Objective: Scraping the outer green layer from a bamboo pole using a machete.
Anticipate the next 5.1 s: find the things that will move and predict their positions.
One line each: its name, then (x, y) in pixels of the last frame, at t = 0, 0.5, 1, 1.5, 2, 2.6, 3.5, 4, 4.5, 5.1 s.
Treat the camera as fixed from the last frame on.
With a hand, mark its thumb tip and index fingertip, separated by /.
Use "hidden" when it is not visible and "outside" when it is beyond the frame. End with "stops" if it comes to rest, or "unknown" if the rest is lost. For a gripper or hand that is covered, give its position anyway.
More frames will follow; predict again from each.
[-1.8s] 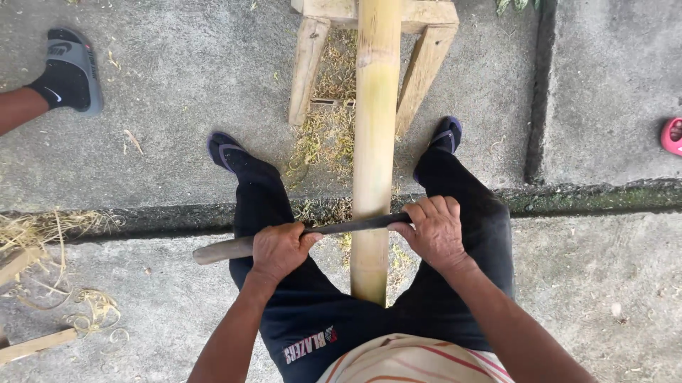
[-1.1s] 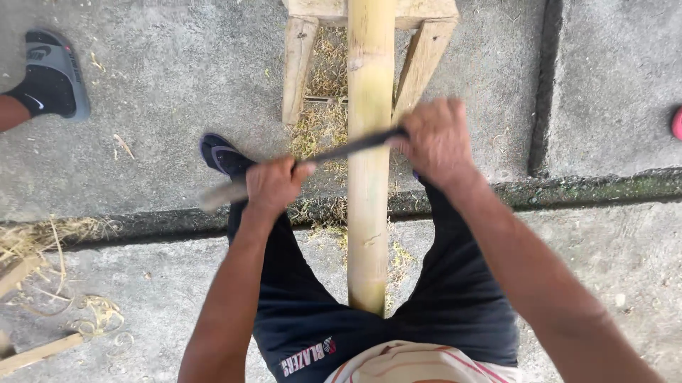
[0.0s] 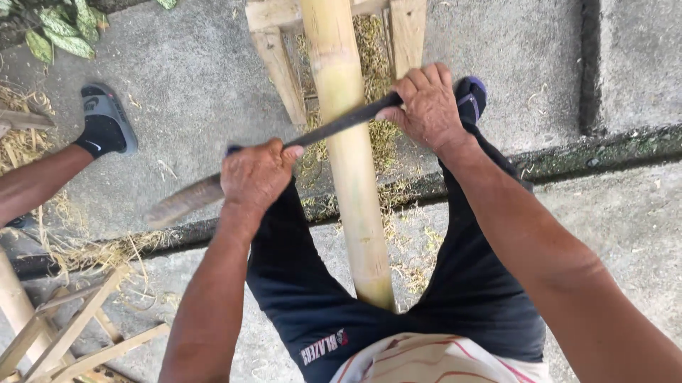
machete with wooden handle: (307, 139) (315, 184) (316, 223) (314, 216) (314, 222) (301, 225) (293, 212) (300, 246) (306, 269) (304, 247)
left hand: (301, 149)/(278, 157) (308, 187)/(287, 197) (315, 230)/(297, 240) (312, 221)/(291, 232) (311, 229)/(291, 239) (298, 231)/(277, 243) (292, 219)/(272, 230) (300, 253)/(280, 263) (304, 272)/(285, 282) (302, 259)/(282, 270)
right hand: (377, 118)/(394, 86) (382, 159)/(399, 131) (388, 197)/(402, 171) (379, 187)/(395, 164) (381, 196)/(397, 172) (375, 199)/(393, 182) (366, 184)/(382, 160) (373, 215)/(382, 192) (379, 237)/(389, 217) (379, 223)/(391, 204)

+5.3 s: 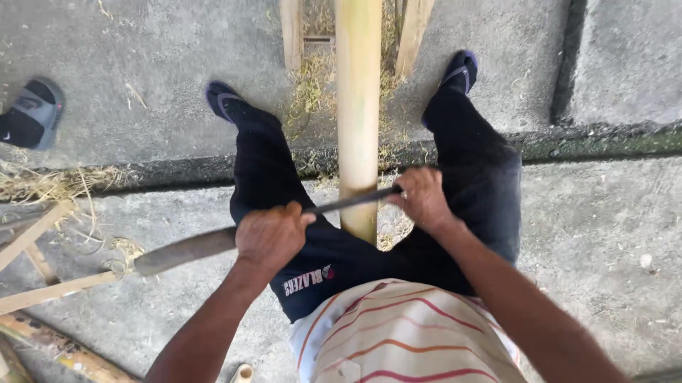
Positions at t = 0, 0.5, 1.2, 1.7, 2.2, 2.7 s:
machete with wooden handle: (309, 213) (301, 151) (300, 145) (312, 162) (311, 185) (314, 218)
left hand: (310, 220)/(290, 227) (300, 158)/(280, 162) (297, 152)/(277, 158) (309, 167)/(290, 174) (310, 191)/(294, 203) (313, 225)/(301, 232)
right hand: (385, 205)/(397, 184) (380, 142)/(396, 122) (376, 131)/(395, 115) (384, 129)/(402, 109) (380, 159)/(398, 139) (383, 192)/(401, 169)

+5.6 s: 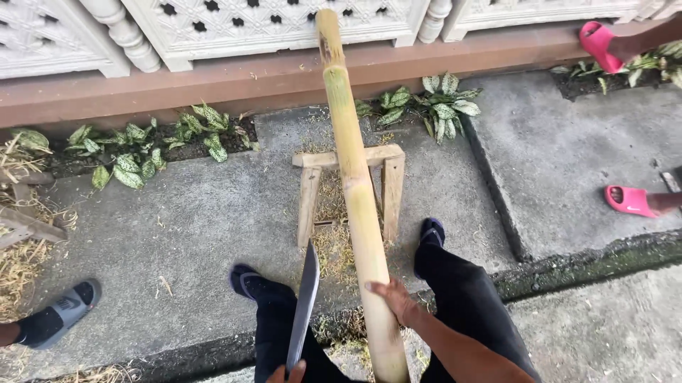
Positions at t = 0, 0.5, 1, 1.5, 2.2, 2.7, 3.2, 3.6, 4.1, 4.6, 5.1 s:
machete with wooden handle: (302, 319) (298, 309) (287, 330) (297, 375) (289, 365) (282, 344) (288, 356) (292, 374) (297, 365) (286, 342) (284, 341)
long yellow-green bamboo pole: (357, 186) (362, 181) (354, 189) (343, 216) (342, 202) (337, 200) (340, 196) (344, 195) (349, 190) (348, 189) (346, 198)
left hand: (302, 362)/(299, 355) (304, 338)/(302, 357) (294, 362)/(292, 379) outside outside (288, 375)/outside outside outside outside (292, 366)/outside (293, 364)/outside
right hand: (366, 284)/(375, 280) (377, 340)/(381, 326) (372, 310)/(362, 305) (369, 292)/(349, 290) (348, 286)/(364, 261) (356, 351)/(372, 331) (343, 289)/(373, 263) (332, 209)/(363, 189) (330, 189)/(358, 165) (349, 268)/(373, 227) (369, 359)/(387, 322)

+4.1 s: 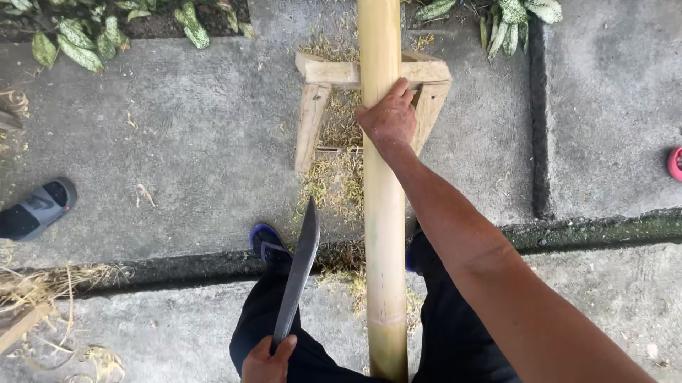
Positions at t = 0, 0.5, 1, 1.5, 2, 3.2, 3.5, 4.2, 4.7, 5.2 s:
machete with wooden handle: (290, 303) (283, 294) (281, 294) (279, 300) (282, 297) (333, 280) (331, 286) (326, 296) (330, 298) (305, 301)
long yellow-green bamboo pole: (382, 117) (383, 115) (379, 129) (376, 130) (378, 123) (367, 153) stops
left hand: (292, 342)/(284, 359) (288, 321)/(280, 343) (289, 320)/(281, 339) (287, 326)/(280, 345) (287, 327)/(281, 344) (338, 293)/(316, 298) (341, 297)/(321, 302) (332, 297)/(313, 299) (329, 296)/(314, 290) (310, 309)/(286, 311)
right hand: (361, 115)/(405, 87) (366, 219)/(407, 176) (370, 316)/(394, 279) (446, 276)/(480, 238) (375, 316)/(406, 284) (396, 267)/(402, 251) (398, 271)/(401, 256) (402, 278)/(406, 259) (407, 283)/(412, 262) (442, 250)/(434, 248)

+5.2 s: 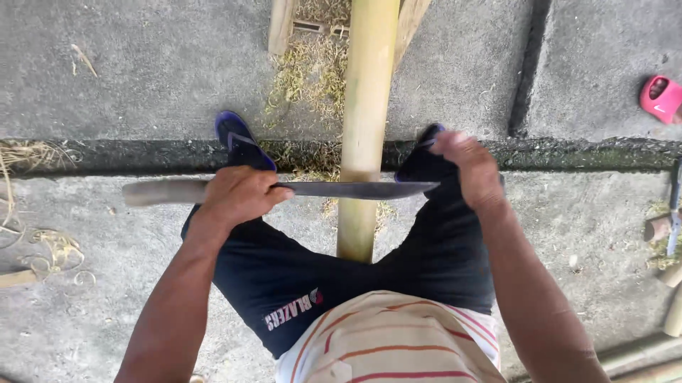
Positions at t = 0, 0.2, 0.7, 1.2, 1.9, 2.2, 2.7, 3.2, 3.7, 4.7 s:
machete with wooden handle: (286, 189) (263, 172) (286, 164) (263, 139) (292, 151) (317, 144) (308, 172) (310, 184) (319, 185) (315, 176)
long yellow-green bamboo pole: (375, 16) (375, 16) (369, 19) outside (363, 7) (372, 26) stops
left hand: (290, 196)/(264, 198) (252, 191)/(230, 203) (272, 195)/(258, 206) (259, 177)/(256, 197) (285, 171)/(266, 183) (304, 156)/(278, 162) (304, 182)/(275, 188) (314, 187)/(287, 192) (335, 189)/(313, 193) (319, 182)/(301, 184)
right hand: (439, 151)/(429, 149) (377, 169)/(408, 138) (349, 160)/(349, 144) (355, 178)/(343, 154) (335, 214)/(367, 183) (397, 124)/(417, 80) (387, 166)/(400, 152) (390, 179)/(400, 168) (378, 184)/(388, 166) (395, 178)/(406, 160)

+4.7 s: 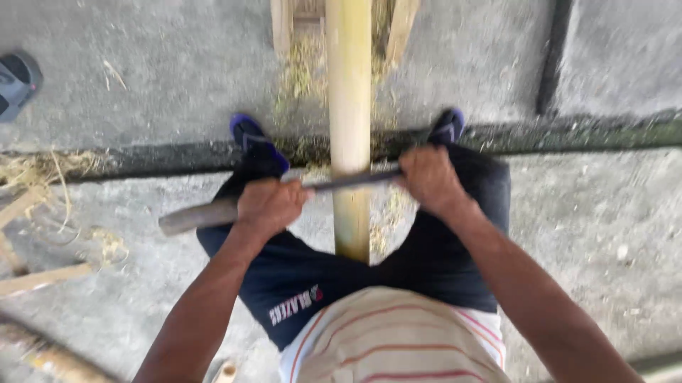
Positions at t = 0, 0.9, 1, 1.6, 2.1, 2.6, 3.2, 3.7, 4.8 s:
machete with wooden handle: (309, 188) (308, 179) (308, 193) (306, 184) (308, 175) (316, 208) (314, 201) (319, 207) (323, 227)
left hand: (311, 195)/(295, 197) (313, 189)/(295, 194) (312, 189)/(295, 195) (314, 189)/(296, 193) (313, 190)/(298, 197) (309, 216)/(300, 212) (307, 210)/(304, 212) (308, 206)/(305, 208) (311, 222)/(310, 222)
right hand: (392, 186)/(403, 167) (395, 189)/(407, 170) (397, 190)/(408, 173) (399, 189)/(411, 168) (400, 190)/(412, 171) (410, 202)/(406, 183) (407, 203)/(407, 199) (413, 192)/(410, 188) (414, 205)/(410, 193)

